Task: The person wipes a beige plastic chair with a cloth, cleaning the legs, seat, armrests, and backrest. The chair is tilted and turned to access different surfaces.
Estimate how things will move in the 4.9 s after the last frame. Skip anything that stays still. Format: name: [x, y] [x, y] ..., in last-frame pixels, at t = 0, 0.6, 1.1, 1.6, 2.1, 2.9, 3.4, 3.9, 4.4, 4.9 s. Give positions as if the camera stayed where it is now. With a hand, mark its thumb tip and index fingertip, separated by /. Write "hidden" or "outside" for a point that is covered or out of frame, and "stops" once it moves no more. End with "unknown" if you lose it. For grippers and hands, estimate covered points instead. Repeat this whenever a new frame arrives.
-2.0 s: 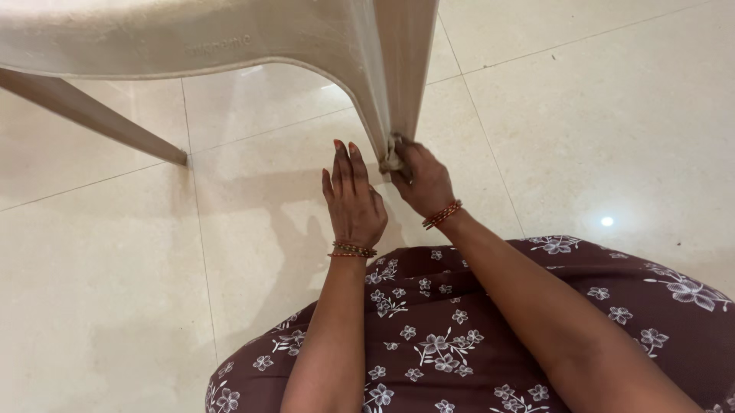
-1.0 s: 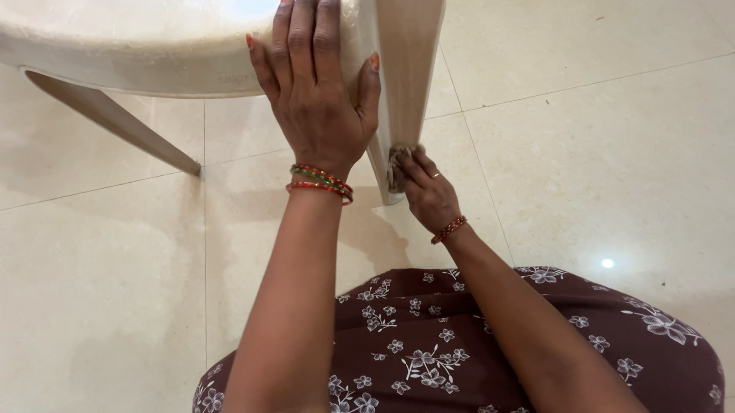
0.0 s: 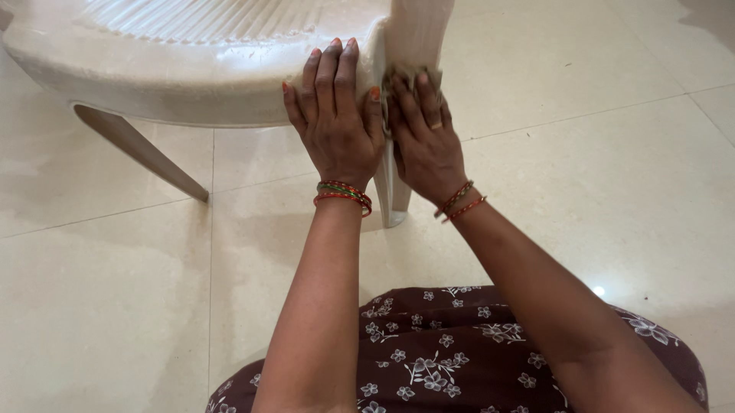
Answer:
small grey-brown cloth: [402, 83] [408, 174] [411, 203] [411, 218] [416, 237] [406, 245] [409, 232] [412, 198] [409, 231] [426, 168]
left hand: [372, 86]/[348, 47] [388, 124]/[357, 87] [394, 242]/[392, 206] [396, 246]/[394, 210] [396, 250]/[395, 213] [392, 250]/[393, 211] [395, 251]/[395, 212] [382, 239]/[382, 201] stops
right hand: [397, 128]/[391, 93] [411, 211]/[405, 178] [413, 241]/[409, 207] [409, 251]/[408, 219] [418, 244]/[426, 236] [411, 249]/[411, 239] [407, 253]/[400, 245] [415, 213]/[417, 200] [414, 242]/[407, 233] [433, 173]/[429, 157]

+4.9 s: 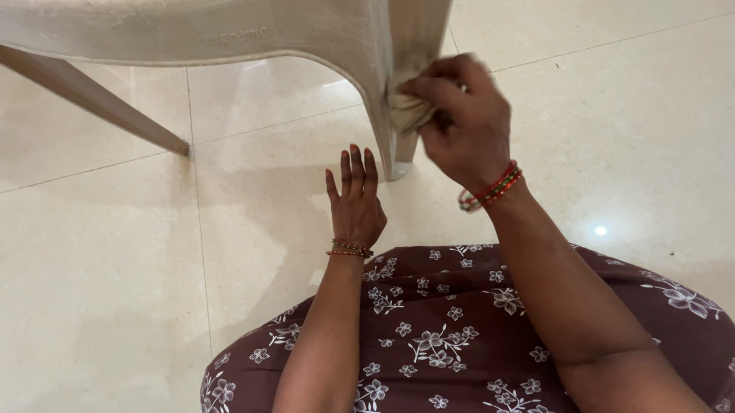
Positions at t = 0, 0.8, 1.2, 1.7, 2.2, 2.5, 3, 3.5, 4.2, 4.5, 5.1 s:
small grey-brown cloth: [409, 108] [402, 147] [401, 166] [399, 134] [380, 92] [378, 123] [384, 161] [390, 177] outside [369, 52] outside
left hand: [369, 195]/[366, 151] [370, 191]/[364, 147] [372, 190]/[367, 146] [366, 193]/[357, 151] [317, 116]/[270, 69] outside outside outside outside outside outside
right hand: [418, 114]/[413, 93] [400, 178]/[400, 158] [397, 192]/[401, 178] [405, 157]/[397, 130] [375, 153]/[378, 98] [375, 176]/[378, 121] [372, 210]/[382, 158] [390, 201]/[387, 189] [352, 39]/outside [375, 99]/[365, 75] [347, 3]/outside

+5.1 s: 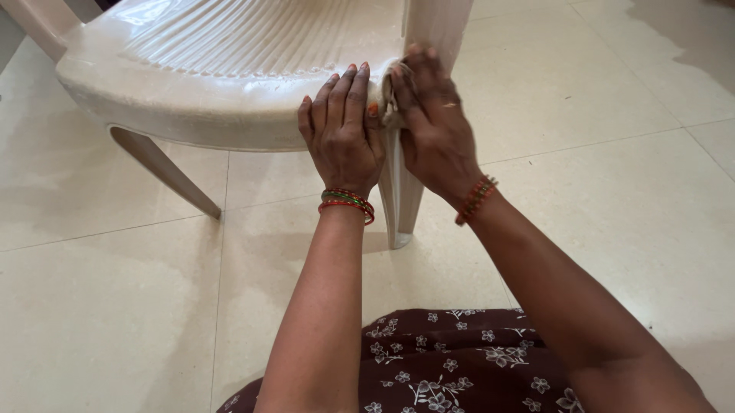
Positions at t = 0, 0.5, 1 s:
small grey-brown cloth: [392, 92] [410, 177] [424, 15]
left hand: [371, 100]/[362, 66] [373, 101]/[364, 65] [388, 102]/[365, 69]
right hand: [406, 122]/[398, 75] [419, 184]/[405, 165] [443, 37]/outside

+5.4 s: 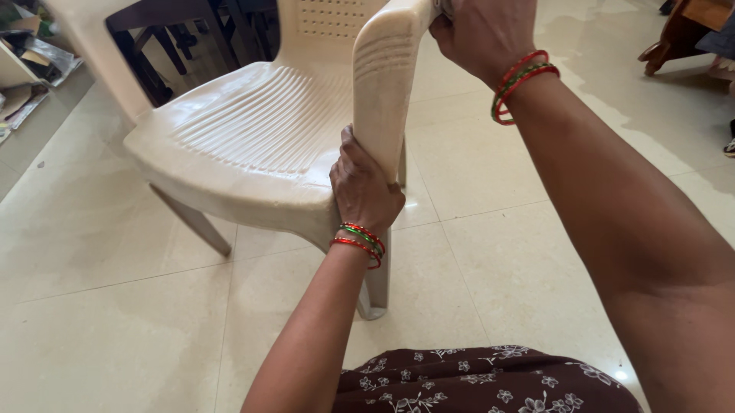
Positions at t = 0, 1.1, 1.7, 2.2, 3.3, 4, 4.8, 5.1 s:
beige plastic chair: [281, 132] [387, 137] [380, 128] [400, 116] stops
small grey-brown cloth: [442, 9] [362, 25] [470, 9] outside [461, 34] [451, 25] [549, 13] [479, 10]
left hand: [390, 182]/[344, 126] [388, 103]/[328, 7] [385, 88]/[332, 38] [402, 75]/[341, 43] [342, 53]/[340, 40] [347, 53]/[343, 42] [336, 52]/[350, 46] [325, 50]/[349, 24]
right hand: [442, 19]/[448, 6] [355, 28]/[357, 4] [381, 43]/[374, 34] outside/[534, 6] [456, 14]/[442, 13] [431, 1]/[443, 15] outside outside/[468, 6]

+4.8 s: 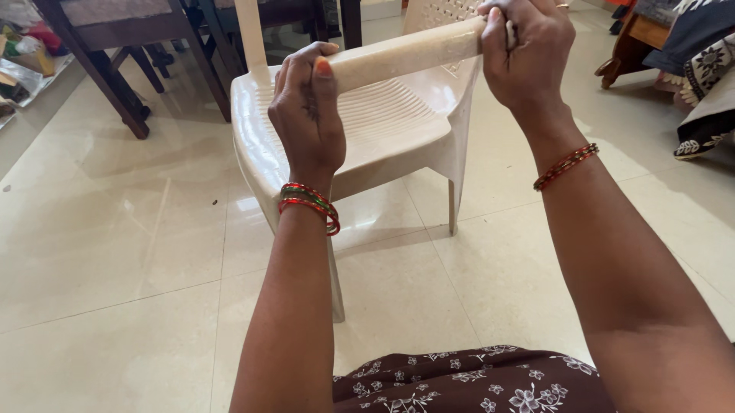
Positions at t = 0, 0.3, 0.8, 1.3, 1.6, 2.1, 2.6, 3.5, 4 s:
beige plastic chair: [373, 120] [377, 120] [358, 155] [370, 110] [367, 115] [380, 135] [386, 113] [336, 132] [372, 128]
small grey-brown cloth: [508, 32] [448, 28] hidden hidden hidden hidden [509, 0] [448, 42] [407, 70]
left hand: [322, 61]/[334, 57] [312, 59]/[333, 37] [272, 63]/[318, 32] [252, 65]/[310, 28] [313, 40]/[328, 33] [355, 32]/[352, 46] [348, 24]/[349, 48] [234, 29]/[249, 61] [346, 24]/[340, 51]
right hand: [505, 17]/[486, 18] [439, 15]/[438, 25] [315, 56]/[323, 44] [333, 169]/[317, 149] [338, 195]/[322, 186] [372, 40]/[369, 33] outside [362, 34]/[379, 34] [398, 48]/[397, 43]

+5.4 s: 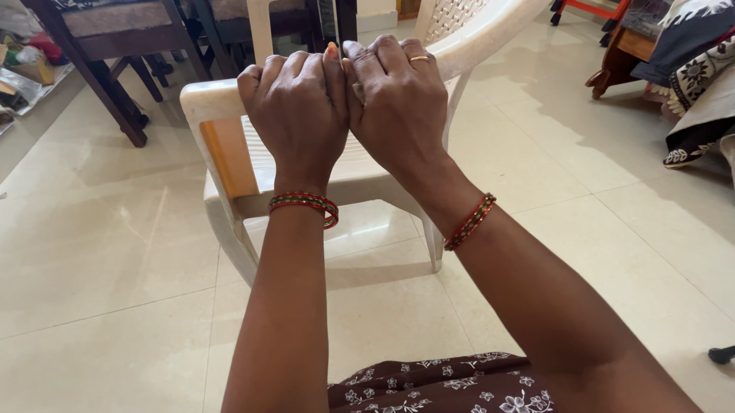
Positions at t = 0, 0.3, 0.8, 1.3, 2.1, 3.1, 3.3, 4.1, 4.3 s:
beige plastic chair: [350, 161] [360, 147] [366, 140] [355, 162] [369, 135] [397, 141] [356, 134] [364, 123] [361, 120]
small grey-brown cloth: [357, 89] [374, 99] [503, 39] [509, 31] [519, 17] hidden hidden hidden hidden
left hand: [332, 47]/[328, 74] [333, 48]/[328, 75] [333, 46]/[330, 76] [331, 48]/[329, 72] [339, 44]/[335, 65] [398, 51]/[377, 88] [470, 34]/[446, 65] [471, 34]/[450, 62] [468, 29]/[449, 58]
right hand: [349, 64]/[357, 59] [363, 76]/[365, 63] [491, 18]/[483, 19] [353, 77]/[351, 52] [505, 21]/[515, 24] unknown

